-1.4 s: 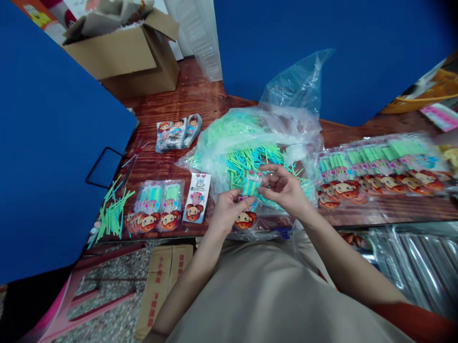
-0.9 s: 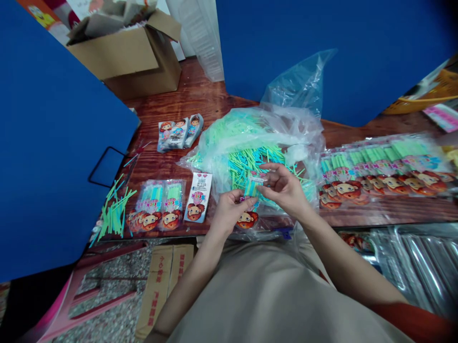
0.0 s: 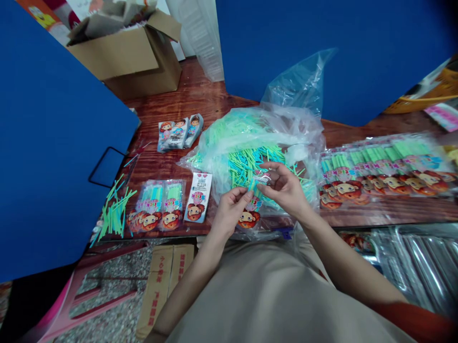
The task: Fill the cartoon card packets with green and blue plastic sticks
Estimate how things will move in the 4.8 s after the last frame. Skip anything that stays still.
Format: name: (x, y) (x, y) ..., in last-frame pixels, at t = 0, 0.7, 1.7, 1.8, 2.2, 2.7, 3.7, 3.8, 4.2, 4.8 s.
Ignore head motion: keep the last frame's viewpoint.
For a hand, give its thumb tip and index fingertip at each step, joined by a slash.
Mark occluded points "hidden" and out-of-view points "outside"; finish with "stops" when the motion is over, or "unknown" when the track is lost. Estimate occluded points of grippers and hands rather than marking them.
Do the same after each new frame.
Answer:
cartoon card packet: (253, 202) (251, 201) (240, 200) (241, 200) (246, 202) (247, 204) (251, 203) stops
left hand: (256, 192)/(253, 195) (251, 189)/(251, 194) (241, 189)/(237, 189) (243, 189)/(238, 189) (246, 189)/(243, 193) (250, 191)/(246, 195) (254, 188)/(249, 188) stops
right hand: (256, 187)/(261, 169) (265, 174)/(268, 164) (264, 172)/(262, 158) (265, 170)/(268, 149) (270, 160)/(279, 140) (270, 162)/(283, 143) (265, 171)/(275, 152) (267, 170)/(278, 151) (273, 165)/(288, 147) (269, 168)/(279, 149)

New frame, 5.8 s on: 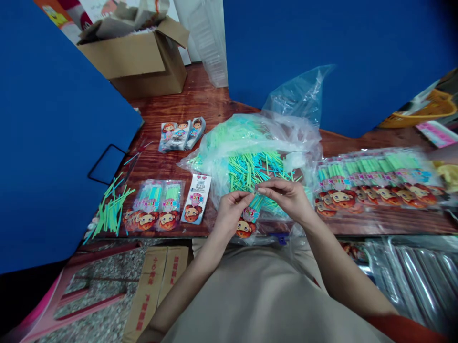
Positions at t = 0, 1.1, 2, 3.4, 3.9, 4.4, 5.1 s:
cartoon card packet: (250, 212) (250, 213) (167, 202) (171, 207) stops
cartoon card packet: (196, 199) (196, 199) (196, 199) (193, 209) (257, 254) (264, 286) (284, 320)
left hand: (256, 195)/(252, 197) (252, 196)/(248, 198) (166, 193)/(165, 189) (181, 189)/(182, 192) (253, 230)/(249, 232) (262, 251)/(258, 252) (285, 283)/(275, 276)
right hand: (260, 191)/(259, 187) (264, 190)/(260, 185) (253, 203)/(249, 201) (278, 215)/(274, 209) (267, 226)/(265, 221) (271, 246)/(267, 240) (289, 275)/(292, 278)

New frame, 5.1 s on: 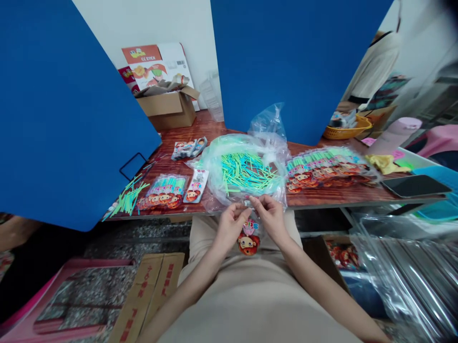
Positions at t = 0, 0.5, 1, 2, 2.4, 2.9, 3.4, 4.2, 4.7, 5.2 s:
cartoon card packet: (249, 232) (239, 222) (228, 201) (225, 193) (224, 188) (226, 185) (228, 185) (231, 184) stops
bunch of green and blue plastic sticks: hidden hidden hidden hidden (246, 168) (250, 161) (251, 152) (243, 157) (247, 150) (245, 154)
left hand: (250, 209)/(247, 213) (240, 198)/(238, 209) (229, 183)/(228, 189) (226, 177)/(225, 181) (226, 173)/(226, 179) (226, 172)/(227, 175) (231, 172)/(232, 173) (234, 174)/(236, 174) stops
right hand: (250, 199)/(257, 210) (243, 193)/(247, 202) (243, 166)/(241, 178) (250, 172)/(254, 172) (249, 172)/(250, 172) (244, 162)/(248, 165) (246, 150)/(248, 156) (237, 156)/(241, 161) (244, 148)/(247, 153) (242, 151)/(245, 157)

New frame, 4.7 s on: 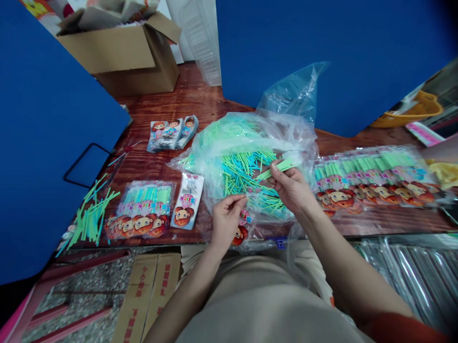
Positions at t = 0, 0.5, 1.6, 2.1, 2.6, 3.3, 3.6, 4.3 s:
cartoon card packet: (243, 222) (244, 222) (244, 222) (243, 216) (245, 213) (246, 215) (247, 219) (242, 214)
bunch of green and blue plastic sticks: (275, 170) (269, 173) (266, 175) (251, 183) (249, 195) (248, 200) (251, 202) (243, 201)
left hand: (246, 199)/(247, 198) (247, 200)/(247, 199) (248, 198)/(248, 197) (245, 195)/(244, 193) (246, 191)/(245, 189) (246, 191)/(244, 190) (247, 194)/(247, 193) (258, 207)/(250, 212)
right hand: (270, 167)/(271, 170) (265, 169)/(267, 176) (261, 176)/(255, 183) (256, 175)/(246, 183) (269, 166)/(253, 167) (252, 192)/(249, 186) (255, 196)/(254, 192) (249, 202)/(255, 193)

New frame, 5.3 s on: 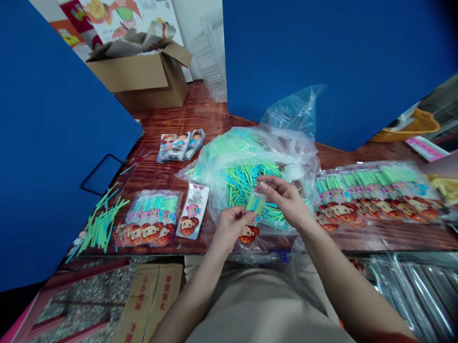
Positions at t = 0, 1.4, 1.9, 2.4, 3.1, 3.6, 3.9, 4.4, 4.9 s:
left hand: (259, 212)/(253, 220) (258, 211)/(253, 220) (261, 210)/(255, 213) (260, 211)/(254, 210) (259, 211)/(255, 207) (259, 211)/(254, 209) (255, 207)/(252, 210) (255, 208)/(250, 206) (256, 208)/(250, 210)
right hand: (258, 188)/(256, 183) (262, 197)/(264, 199) (258, 205)/(260, 186) (255, 208)/(260, 186) (256, 206)/(261, 185) stops

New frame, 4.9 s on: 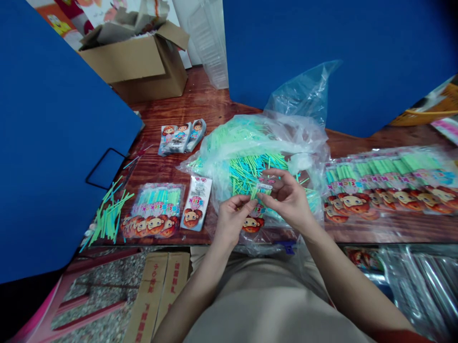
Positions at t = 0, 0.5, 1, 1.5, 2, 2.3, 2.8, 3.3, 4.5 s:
left hand: (259, 201)/(253, 202) (259, 201)/(251, 203) (259, 201)/(252, 204) (258, 202)/(251, 204) (260, 204)/(253, 206) (257, 202)/(250, 204) (257, 201)/(250, 203) (259, 202)/(251, 204) (266, 208)/(258, 210)
right hand: (258, 195)/(263, 175) (256, 194)/(262, 174) (265, 185)/(267, 173) (267, 190)/(267, 177) (269, 189)/(271, 190) (269, 186)/(270, 186) (266, 188)/(266, 186) (265, 189)/(268, 189) (269, 182)/(268, 180)

